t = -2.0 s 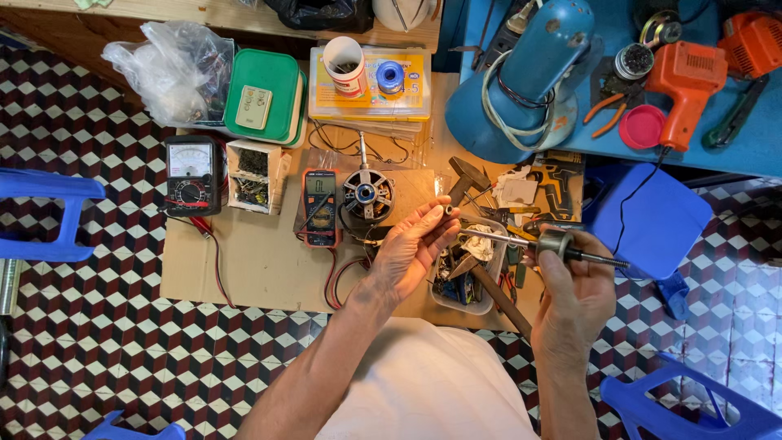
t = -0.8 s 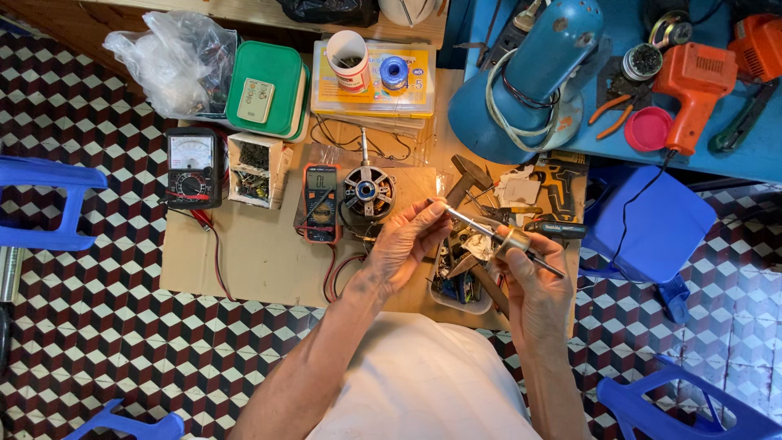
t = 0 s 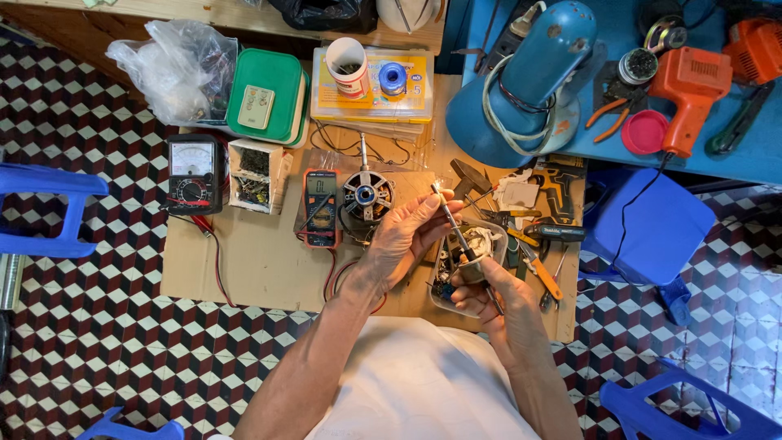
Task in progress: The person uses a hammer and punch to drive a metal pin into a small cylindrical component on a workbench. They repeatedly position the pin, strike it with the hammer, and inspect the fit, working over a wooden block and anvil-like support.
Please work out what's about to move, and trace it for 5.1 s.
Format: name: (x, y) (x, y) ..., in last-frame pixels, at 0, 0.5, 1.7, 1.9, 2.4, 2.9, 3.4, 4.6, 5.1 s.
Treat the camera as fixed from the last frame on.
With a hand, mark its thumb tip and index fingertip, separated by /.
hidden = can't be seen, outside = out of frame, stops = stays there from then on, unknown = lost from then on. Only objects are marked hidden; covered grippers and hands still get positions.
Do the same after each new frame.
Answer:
metal motor rotor with long shaft: (473, 268) (472, 274) (461, 266) (458, 263) (456, 261) (464, 264) (471, 273) (475, 279) (482, 272)
small metal bushing: (440, 197) hidden (469, 214) (467, 211) (462, 208) (471, 210) hidden hidden hidden
left hand: (429, 198)/(450, 195) (427, 189)/(452, 199) (469, 227)/(479, 213) (469, 225)/(474, 213) (471, 217)/(463, 214) (470, 224)/(481, 216) (437, 193)/(463, 205) (447, 201)/(471, 220) (450, 193)/(461, 204)
right hand: (490, 264)/(468, 270) (451, 283)/(477, 249) (454, 281)/(459, 250) (450, 279)/(451, 253) (445, 276)/(450, 250) (456, 280)/(460, 255) (465, 276)/(463, 259) (484, 267)/(462, 278) (456, 276)/(496, 245)

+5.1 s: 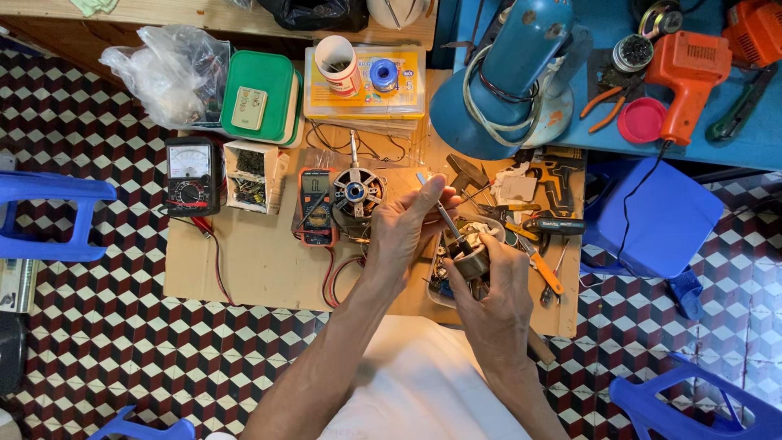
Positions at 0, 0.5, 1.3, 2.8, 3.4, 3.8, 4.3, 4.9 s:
metal motor rotor with long shaft: (472, 260) (466, 273) (478, 285) (479, 257) (487, 256) (478, 257) (476, 285) (478, 250)
left hand: (436, 181)/(451, 193) (426, 188)/(458, 204) (439, 196)/(466, 211) (438, 193)/(463, 193) (438, 193)/(458, 197) (443, 194)/(456, 195) (427, 198)/(454, 206) (435, 188)/(459, 190)
right hand: (446, 266)/(485, 233) (489, 256)/(455, 270) (496, 273)/(453, 282) (477, 254)/(461, 249) (474, 253)/(487, 248) (471, 256)/(464, 248) (501, 263)/(457, 284) (466, 251)/(473, 242)

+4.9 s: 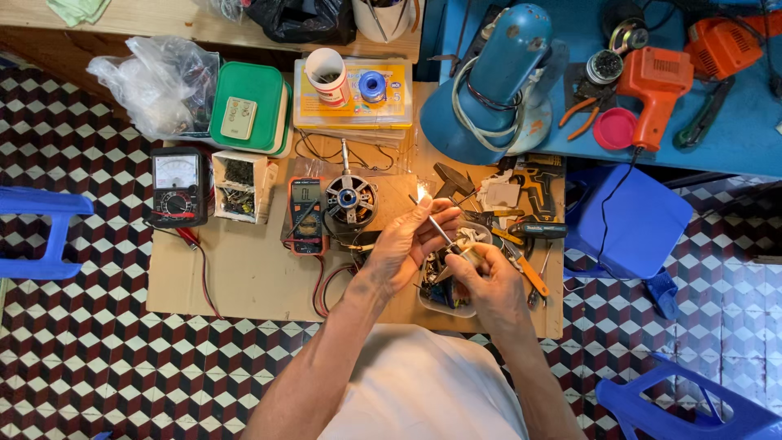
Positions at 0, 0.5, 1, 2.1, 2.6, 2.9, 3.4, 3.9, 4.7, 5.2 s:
metal motor rotor with long shaft: (464, 259) (462, 270) (490, 286) (509, 287) (486, 283) (482, 283) (492, 290) (496, 323) (488, 264) (472, 250)
small metal bushing: hidden hidden hidden (417, 197) (417, 201) (416, 202) (418, 188) (421, 175) (430, 185) (435, 192)
left hand: (423, 201)/(445, 203) (421, 202)/(444, 209) (449, 210)/(463, 216) (405, 195)/(415, 199) (405, 197)/(416, 197) (403, 197)/(416, 200) (430, 204)/(436, 191) (427, 183)/(428, 169) (433, 193)/(433, 178) (433, 196)/(436, 183)
right hand: (453, 260)/(460, 252) (482, 247)/(443, 271) (463, 288)/(494, 273) (526, 267)/(490, 281) (496, 271)/(475, 288) (489, 270)/(469, 287) (500, 276)/(481, 289) (508, 305)/(485, 317) (490, 252)/(474, 264) (447, 252)/(477, 237)

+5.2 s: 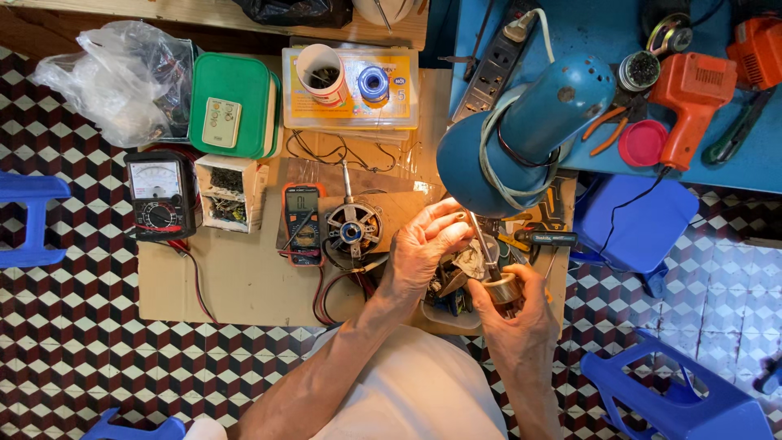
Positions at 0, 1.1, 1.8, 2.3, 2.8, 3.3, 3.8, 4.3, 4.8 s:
metal motor rotor with long shaft: (501, 288) (497, 285) (517, 299) (516, 298) (516, 299) (509, 306) (499, 309) (491, 314) (495, 325)
small metal bushing: (461, 216) (456, 221) (453, 216) (456, 214) (456, 214) (447, 219) (446, 225) (452, 229) (471, 239)
left hand: (460, 226)/(461, 202) (457, 228)/(458, 199) (453, 227)/(452, 210) (457, 228)/(453, 210) (452, 227)/(456, 208) (440, 218)/(452, 202) (438, 217)/(448, 207) (443, 220)/(463, 230) (460, 228)/(486, 236)
right hand: (473, 289)/(507, 272) (470, 285)/(501, 268) (490, 297)/(515, 282) (491, 297)/(516, 282) (492, 299)/(516, 284) (481, 308)/(506, 289) (469, 313)/(498, 290) (465, 312)/(485, 298) (517, 305)/(466, 319)

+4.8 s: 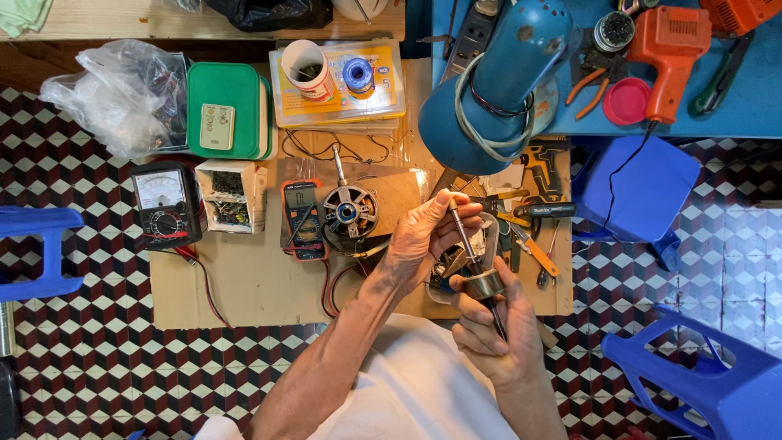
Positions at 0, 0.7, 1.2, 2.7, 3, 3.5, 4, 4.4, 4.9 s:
metal motor rotor with long shaft: (484, 284) (481, 279) (476, 282) (478, 277) (474, 265) (474, 265) (478, 266) (480, 267) (478, 260)
left hand: (439, 193)/(467, 199) (446, 193)/(464, 206) (447, 198)/(472, 208) (439, 196)/(462, 211) (443, 201)/(463, 215) (446, 206)/(472, 219) (447, 209)/(466, 222) (454, 208)/(470, 220) (450, 208)/(476, 221)
right hand: (504, 262)/(455, 280) (471, 268)/(462, 279) (501, 262)/(455, 271) (499, 254)/(453, 276) (466, 256)/(456, 274) (489, 244)/(452, 255) (473, 254)/(460, 264) (458, 260)/(465, 257) (503, 238)/(469, 246)

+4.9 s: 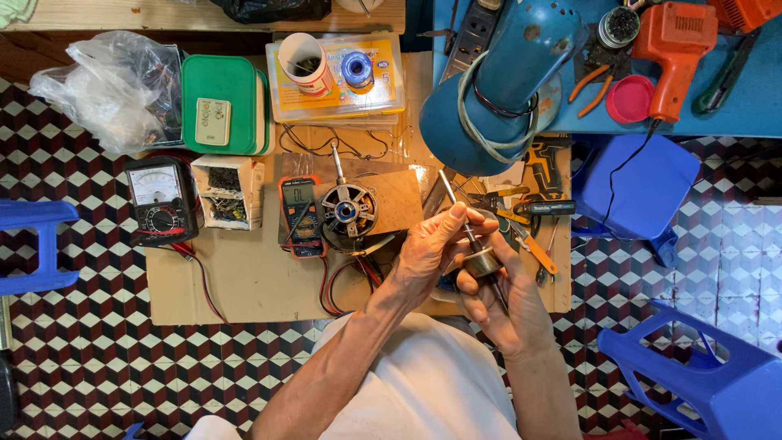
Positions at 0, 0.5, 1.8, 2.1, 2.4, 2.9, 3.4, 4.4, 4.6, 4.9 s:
metal motor rotor with long shaft: (481, 262) (480, 259) (482, 268) (474, 278) (480, 274) (484, 286) (479, 281) (497, 295) (492, 298) (507, 326)
left hand: (453, 209)/(480, 222) (456, 211)/(478, 223) (451, 207)/(472, 218) (448, 207)/(473, 218) (449, 206)/(470, 217) (456, 214)/(487, 216) (454, 213)/(478, 223) (461, 217)/(475, 225) (459, 218)/(473, 223) (398, 179)/(420, 183)
right hand: (507, 239)/(472, 247) (466, 250)/(475, 254) (460, 271)/(483, 266) (487, 263)/(457, 281) (456, 276)/(491, 270) (507, 266)/(467, 278) (498, 264)/(459, 276) (479, 288)/(487, 281) (470, 302)/(505, 289) (510, 311)/(493, 317)

